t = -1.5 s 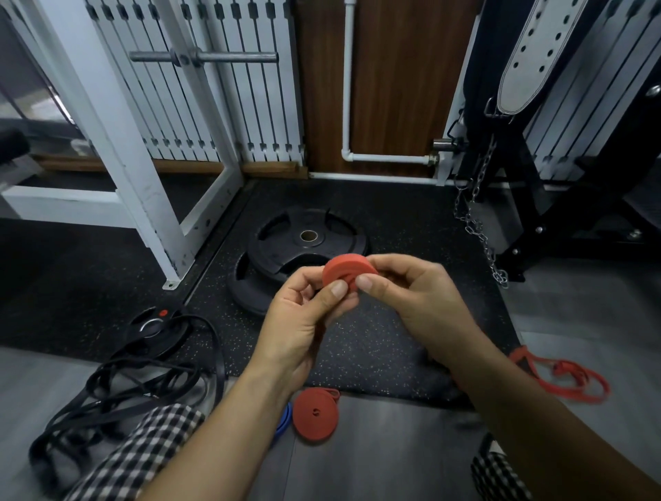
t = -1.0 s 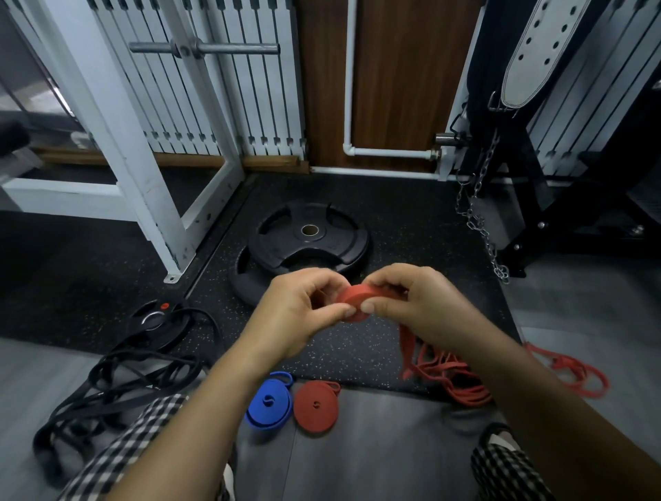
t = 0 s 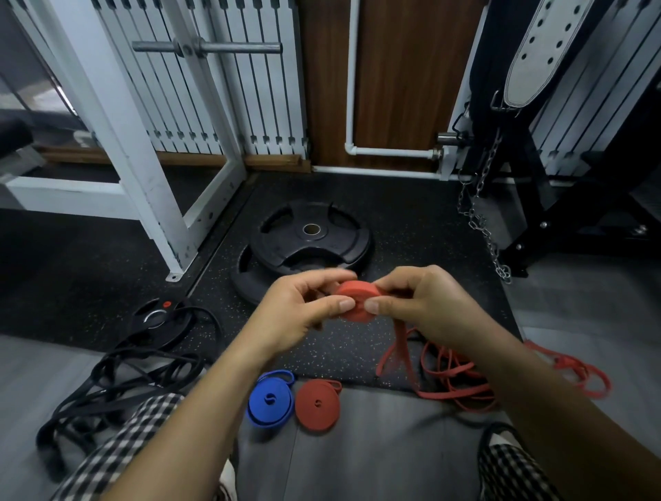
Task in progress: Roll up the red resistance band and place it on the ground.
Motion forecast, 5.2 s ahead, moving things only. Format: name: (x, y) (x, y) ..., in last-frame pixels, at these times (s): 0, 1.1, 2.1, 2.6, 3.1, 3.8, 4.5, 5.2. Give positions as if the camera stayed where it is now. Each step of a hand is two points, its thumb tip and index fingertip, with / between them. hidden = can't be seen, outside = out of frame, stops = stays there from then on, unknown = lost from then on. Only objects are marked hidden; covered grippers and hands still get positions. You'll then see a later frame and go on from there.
red resistance band: (358, 301) (340, 262) (329, 293) (345, 267) (339, 278) (344, 277) (349, 316) (348, 282)
left hand: (351, 303)/(358, 277) (333, 273)/(339, 261) (325, 289)/(331, 284) (331, 274)/(336, 260) (333, 280)/(334, 263) (330, 281)/(332, 266) (345, 295)/(352, 291) (335, 280)/(343, 266)
right hand: (360, 303)/(361, 296) (355, 283)/(347, 272) (338, 298)/(334, 292) (350, 270)/(345, 269) (352, 287)/(342, 276) (355, 284)/(350, 269) (355, 313)/(351, 307) (372, 276)/(363, 270)

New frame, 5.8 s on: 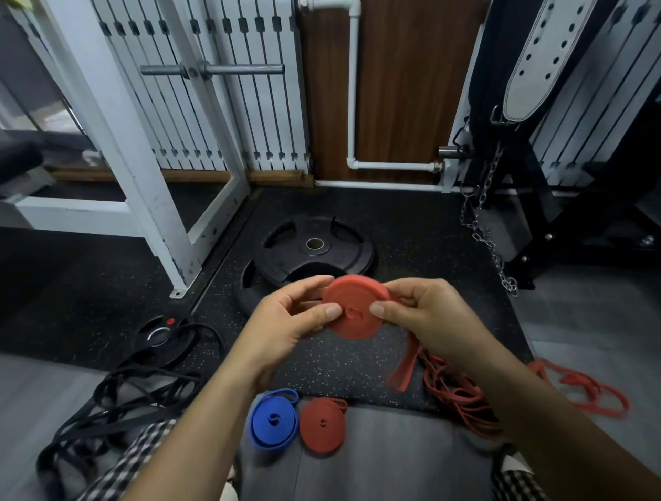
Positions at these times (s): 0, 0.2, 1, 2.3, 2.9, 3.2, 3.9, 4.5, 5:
red resistance band: (355, 307) (347, 321) (344, 312) (341, 300) (346, 328) (336, 304) (312, 279) (351, 317) (341, 292)
left hand: (343, 312)/(344, 280) (341, 313)/(345, 298) (335, 303)/(337, 285) (331, 293)/(338, 286) (341, 312)/(349, 303) (328, 295)/(334, 283) (296, 266)/(305, 258) (352, 299)/(357, 283) (328, 271)/(331, 264)
right hand: (365, 307)/(360, 300) (356, 323)/(352, 307) (367, 296)/(358, 293) (359, 304)/(349, 294) (358, 325)/(351, 317) (356, 319)/(354, 293) (339, 288)/(328, 282) (363, 302)/(357, 300) (360, 288)/(351, 289)

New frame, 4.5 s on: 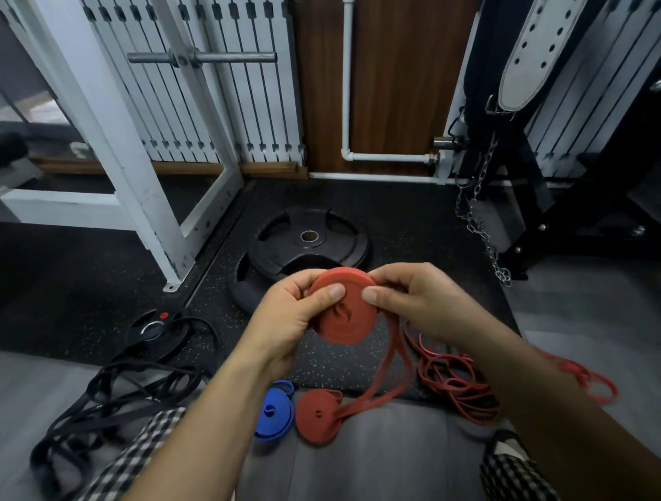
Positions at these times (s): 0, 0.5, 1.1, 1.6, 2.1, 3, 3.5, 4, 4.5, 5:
red resistance band: (344, 307) (334, 282) (342, 301) (353, 289) (340, 285) (337, 294) (347, 314) (359, 306) (345, 307) (361, 317)
left hand: (345, 289)/(350, 273) (321, 261)/(324, 254) (327, 267)/(340, 265) (329, 263)/(342, 260) (328, 262)/(331, 258) (315, 262)/(321, 264) (347, 277)/(347, 277) (353, 280)/(355, 274) (327, 265)/(332, 275) (368, 324)/(360, 290)
right hand: (356, 291)/(350, 290) (353, 278)/(344, 278) (356, 288)/(350, 285) (374, 280)/(368, 275) (362, 280)/(360, 276) (357, 288)/(352, 286) (364, 298)/(359, 289) (377, 292)/(372, 285) (362, 294)/(355, 290) (377, 296)/(369, 294)

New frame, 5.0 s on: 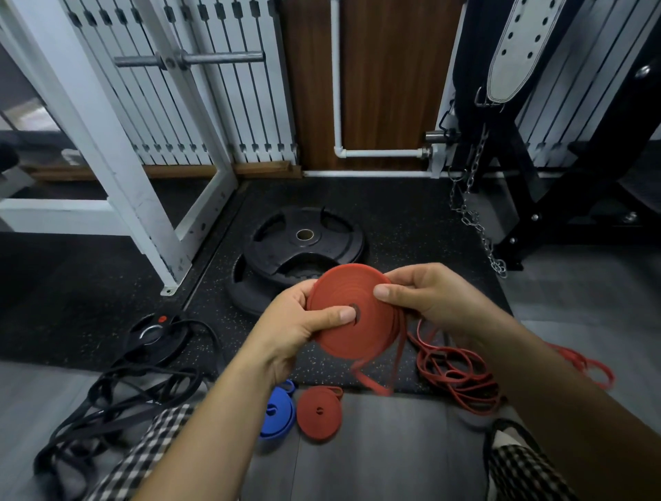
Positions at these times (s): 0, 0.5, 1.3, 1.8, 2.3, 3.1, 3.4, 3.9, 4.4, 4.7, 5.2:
red resistance band: (353, 312) (352, 315) (344, 287) (349, 306) (328, 286) (327, 294) (325, 286) (341, 317) (332, 299) (324, 288) (339, 285)
left hand: (359, 319)/(352, 286) (365, 322)/(354, 276) (334, 263)/(330, 256) (337, 272)/(344, 275) (317, 261)/(313, 257) (311, 256)/(316, 261) (301, 257)/(307, 260) (346, 283)/(329, 286) (318, 259)/(320, 260) (299, 255)/(301, 256) (316, 253)/(322, 257)
right hand: (368, 291)/(360, 289) (370, 295)/(361, 290) (371, 279)/(360, 275) (370, 288)/(360, 282) (358, 278)/(344, 280) (355, 275)/(341, 274) (353, 272)/(336, 268) (358, 287)/(344, 284) (364, 269)/(345, 282) (366, 263)/(339, 283) (360, 279)/(351, 273)

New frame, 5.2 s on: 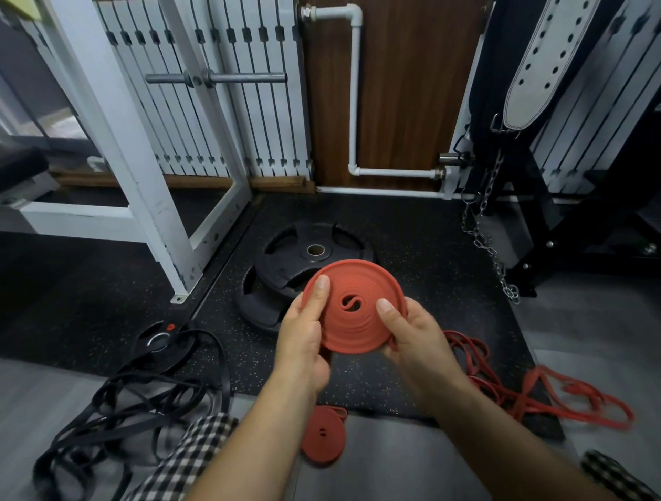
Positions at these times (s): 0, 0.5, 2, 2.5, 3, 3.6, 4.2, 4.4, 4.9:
red resistance band: (352, 306) (357, 339) (340, 367) (330, 346) (344, 338) (341, 339) (418, 410) (399, 447) (369, 434)
left hand: (331, 273)/(337, 277) (321, 295)/(336, 306) (329, 304)/(335, 315) (310, 287)/(319, 303) (313, 288)/(327, 303) (306, 289)/(319, 305) (379, 401)/(392, 402) (370, 453)/(378, 460) (350, 462)/(345, 463)
right hand: (374, 301)/(365, 294) (395, 306)/(388, 302) (372, 340)/(362, 334) (383, 325)/(364, 320) (392, 320)/(385, 308) (381, 327)/(383, 318) (437, 395)/(431, 382) (417, 433)/(411, 425) (380, 419)/(378, 411)

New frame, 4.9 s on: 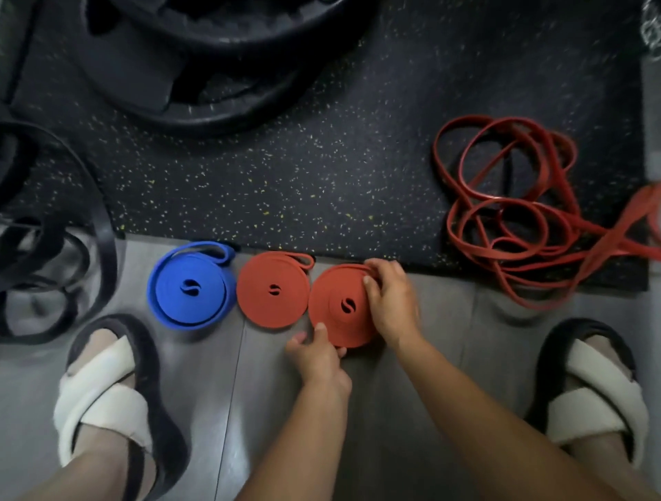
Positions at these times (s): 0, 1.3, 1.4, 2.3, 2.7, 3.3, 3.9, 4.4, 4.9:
red resistance band: (346, 305) (348, 323) stops
red resistance band: (532, 212) (583, 223) (604, 197) (428, 410) (470, 454) (486, 331) (453, 337) (498, 252) (435, 119)
left hand: (318, 326)/(312, 323) (357, 301)/(347, 299) (394, 287)/(382, 284) unknown
right hand: (367, 273)/(365, 259) (644, 119)/(640, 114) outside unknown

